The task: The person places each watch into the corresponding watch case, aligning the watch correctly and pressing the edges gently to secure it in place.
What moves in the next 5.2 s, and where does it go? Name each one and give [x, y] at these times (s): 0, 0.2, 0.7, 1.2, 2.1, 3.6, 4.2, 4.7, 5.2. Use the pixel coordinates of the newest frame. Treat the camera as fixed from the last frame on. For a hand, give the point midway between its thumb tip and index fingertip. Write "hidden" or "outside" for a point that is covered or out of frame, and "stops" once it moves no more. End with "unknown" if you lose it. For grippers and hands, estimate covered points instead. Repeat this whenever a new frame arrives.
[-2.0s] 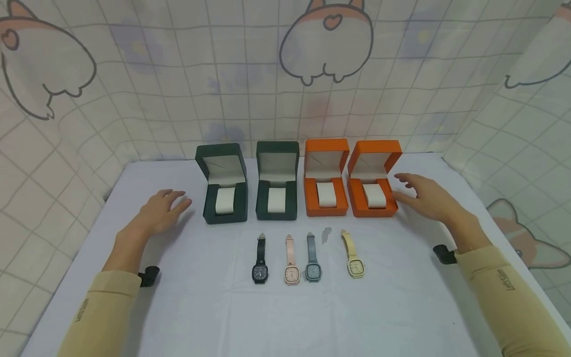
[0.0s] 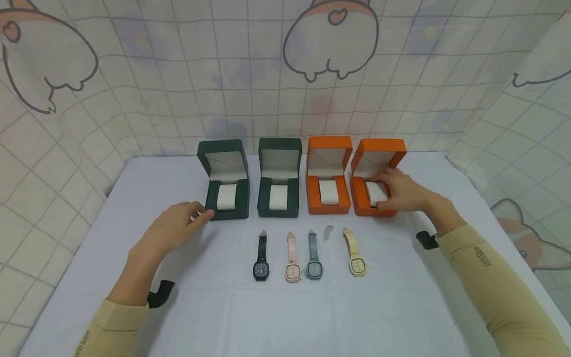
white watch cushion: [377, 192] [377, 191] [378, 190] [380, 188] [377, 186] [342, 202] [326, 216] [315, 227] [313, 229]
black wristwatch: [260, 268] [260, 268] [260, 268] [260, 268] [261, 267] [269, 253] [277, 244] [286, 241] [292, 240]
left hand: [213, 213] [219, 216] [239, 228] [252, 235] [261, 253] [269, 241] [276, 232] [283, 229] [290, 229]
right hand: [369, 192] [369, 192] [371, 191] [374, 187] [372, 185] [342, 200] [326, 214] [316, 222] [313, 226]

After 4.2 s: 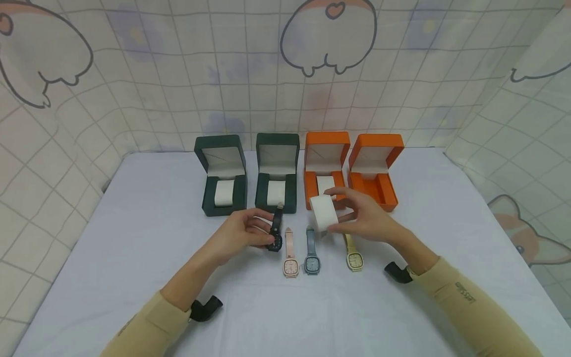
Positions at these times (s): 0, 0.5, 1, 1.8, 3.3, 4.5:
white watch cushion: [324, 212] [313, 223] [310, 225] [310, 223] [307, 207] [307, 204]
black wristwatch: [275, 240] [283, 237] [290, 236] [296, 234] [292, 205] [293, 201]
left hand: [274, 228] [281, 225] [287, 225] [293, 222] [296, 207] [292, 208]
right hand: [323, 210] [314, 218] [311, 222] [309, 220] [308, 205] [308, 202]

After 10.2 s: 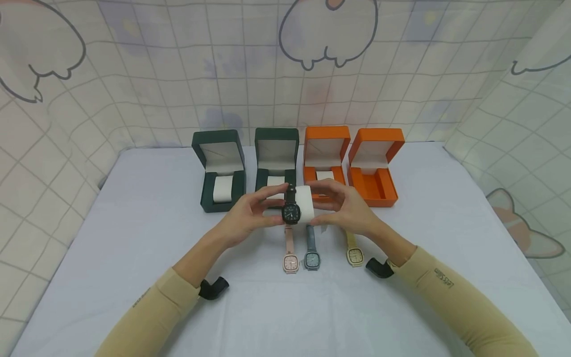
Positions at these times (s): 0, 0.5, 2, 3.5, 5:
black wristwatch: [291, 211] [291, 211] [295, 212] [302, 214] [301, 209]
left hand: [286, 203] [287, 205] [291, 204] [293, 201] [302, 210]

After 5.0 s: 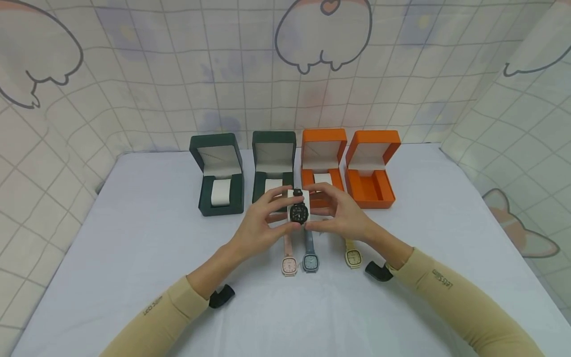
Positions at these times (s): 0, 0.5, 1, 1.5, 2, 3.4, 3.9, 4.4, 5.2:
white watch cushion: [299, 206] [297, 207] [298, 207] [298, 207] [296, 205] [295, 204] [297, 203] [298, 204] [312, 203]
black wristwatch: [299, 211] [297, 209] [298, 207] [297, 206] [297, 204] [294, 201] [296, 201] [297, 201] [312, 201]
left hand: [299, 212] [297, 209] [298, 206] [298, 204] [297, 201] stops

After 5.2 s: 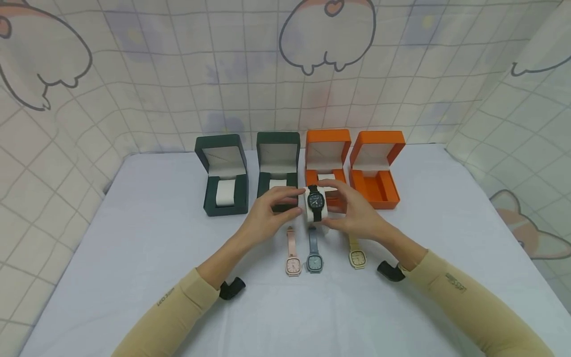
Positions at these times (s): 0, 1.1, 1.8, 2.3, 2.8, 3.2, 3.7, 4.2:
white watch cushion: [316, 203] [346, 193] [364, 186] [373, 181] stops
black wristwatch: [316, 201] [347, 191] [367, 183] [377, 178] stops
right hand: [317, 202] [347, 192] [364, 185] [373, 179] stops

